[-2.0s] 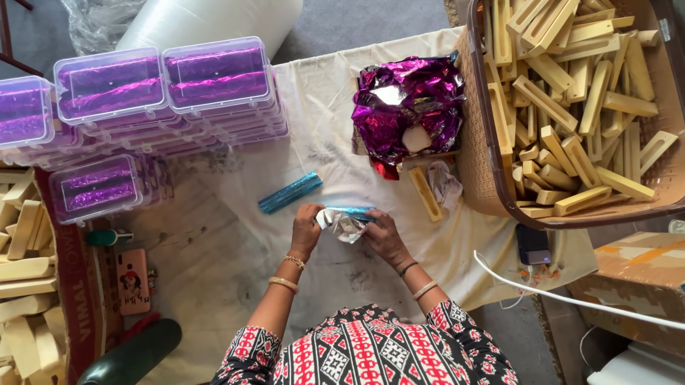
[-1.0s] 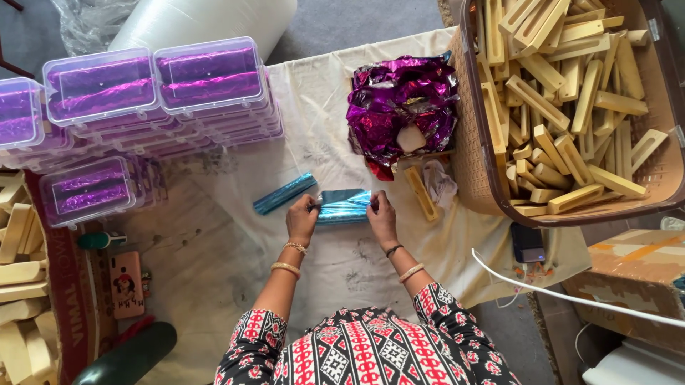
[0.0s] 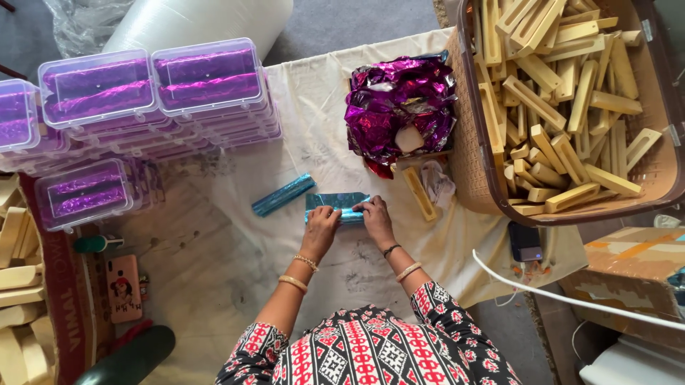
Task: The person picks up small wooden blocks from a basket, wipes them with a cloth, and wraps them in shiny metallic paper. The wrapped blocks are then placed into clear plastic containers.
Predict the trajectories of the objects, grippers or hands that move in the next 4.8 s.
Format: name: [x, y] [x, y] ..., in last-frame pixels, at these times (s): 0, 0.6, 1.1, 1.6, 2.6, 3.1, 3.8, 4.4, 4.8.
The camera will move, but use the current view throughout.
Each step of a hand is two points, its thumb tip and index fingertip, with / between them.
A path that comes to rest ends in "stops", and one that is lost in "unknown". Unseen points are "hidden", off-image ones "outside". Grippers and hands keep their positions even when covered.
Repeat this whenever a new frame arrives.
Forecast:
blue foil-wrapped block: [340, 215] [349, 221] [348, 225] [320, 216] [294, 205] stops
stack of purple foil sheets: [400, 109] [400, 109] [400, 109] [400, 109] [400, 109] [400, 109] [400, 109] [410, 98] [406, 99]
left hand: [341, 222]/[341, 211] [343, 235]/[336, 219] [341, 237]/[334, 221] [318, 229]/[302, 216] [287, 209]/[259, 206] [282, 220]/[263, 223] [364, 191]/[358, 187] [403, 148]/[425, 129] [421, 152]/[426, 120]
right hand: [366, 209]/[355, 207] [371, 219]/[369, 213] [365, 223]/[374, 203] [335, 214]/[339, 199] [318, 188]/[330, 182] [397, 219]/[401, 217] stops

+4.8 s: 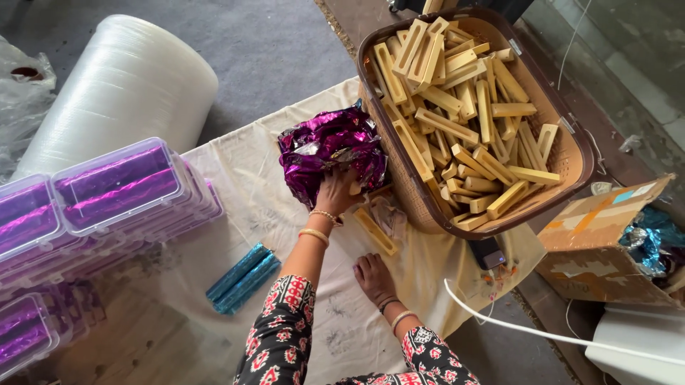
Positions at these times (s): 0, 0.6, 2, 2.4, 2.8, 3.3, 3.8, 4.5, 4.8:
round beige stone weight: [354, 186] [354, 186] [354, 186] [354, 186] [348, 187] [351, 179] [341, 177] stops
left hand: [361, 196]/[356, 167] [352, 183]/[343, 158] [349, 193]/[338, 177] [332, 186]/[334, 171] [335, 189]/[336, 166] [335, 183]/[336, 172] [336, 201]/[332, 183] [294, 322]/[297, 317] outside
right hand: [355, 267]/[359, 264] [357, 266]/[361, 263] [357, 267]/[361, 264] [357, 265]/[362, 263] [349, 195]/[351, 179] [345, 192]/[355, 169] [334, 189]/[348, 165] [344, 232]/[349, 219] [340, 287]/[334, 270]

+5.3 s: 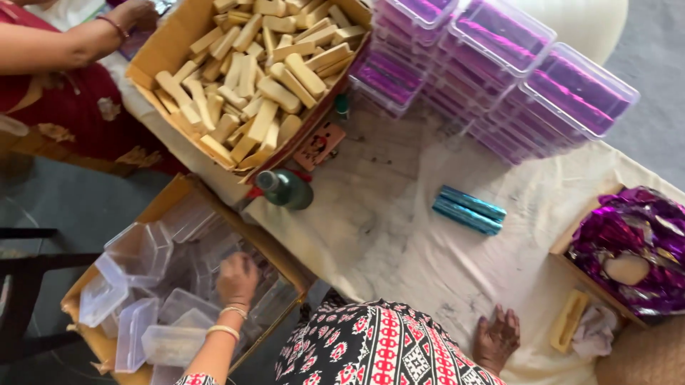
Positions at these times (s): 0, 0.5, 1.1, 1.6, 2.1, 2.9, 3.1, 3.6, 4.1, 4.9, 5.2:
clear plastic container with hinged lid: hidden hidden [162, 246] hidden hidden [477, 293] [471, 288] [468, 287] [472, 286] [463, 291] [481, 282]
pale wiping cloth: [595, 330] [595, 330] [595, 330] [595, 330] [595, 330] [591, 333] [600, 334] [502, 279] [487, 296] [495, 313] [504, 320]
left hand: [249, 259]/[245, 257] [191, 266]/[184, 258] [178, 240]/[152, 254] unknown
right hand: [482, 318]/[499, 305] [488, 323]/[505, 310] [491, 338]/[510, 324] [485, 339]/[504, 327] [479, 334]/[495, 322] [576, 328]/[593, 331] [578, 334]/[594, 330] [469, 281]/[491, 264] [462, 303]/[488, 288] [483, 320]/[496, 308] [503, 320]/[503, 307]

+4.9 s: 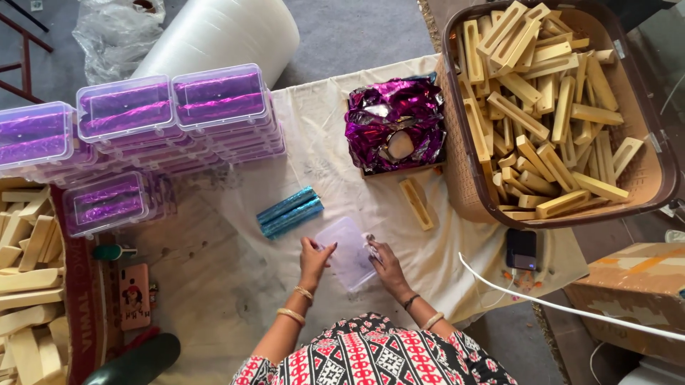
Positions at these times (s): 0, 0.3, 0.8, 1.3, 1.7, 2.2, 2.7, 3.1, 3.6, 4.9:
blue foil-wrapped block: [293, 218] [293, 218] [293, 218] [293, 218] [293, 218] [293, 218] [293, 218] [293, 218] [292, 218] [317, 235]
clear plastic container with hinged lid: [347, 253] [348, 235] [342, 239] [351, 241] [353, 235] [354, 234] [356, 222] stops
pale wiping cloth: [371, 246] [384, 240] [427, 195] [434, 192] stops
left hand: [334, 245]/[317, 242] [331, 244]/[314, 234] [332, 255]/[314, 245] [334, 261]/[319, 246] [334, 259]/[323, 244] [331, 257]/[324, 242] [333, 256]/[332, 252] [308, 251]/[305, 241] [285, 233]/[289, 224] [309, 248]/[310, 239]
right hand: [373, 258]/[371, 240] [384, 240]/[378, 231] [413, 208]/[426, 193] [378, 266]/[372, 236] [379, 252]/[373, 231] [378, 221]/[380, 209] [372, 184]/[377, 180] [345, 210]/[345, 205] [326, 220]/[324, 215] [337, 239]/[336, 229]

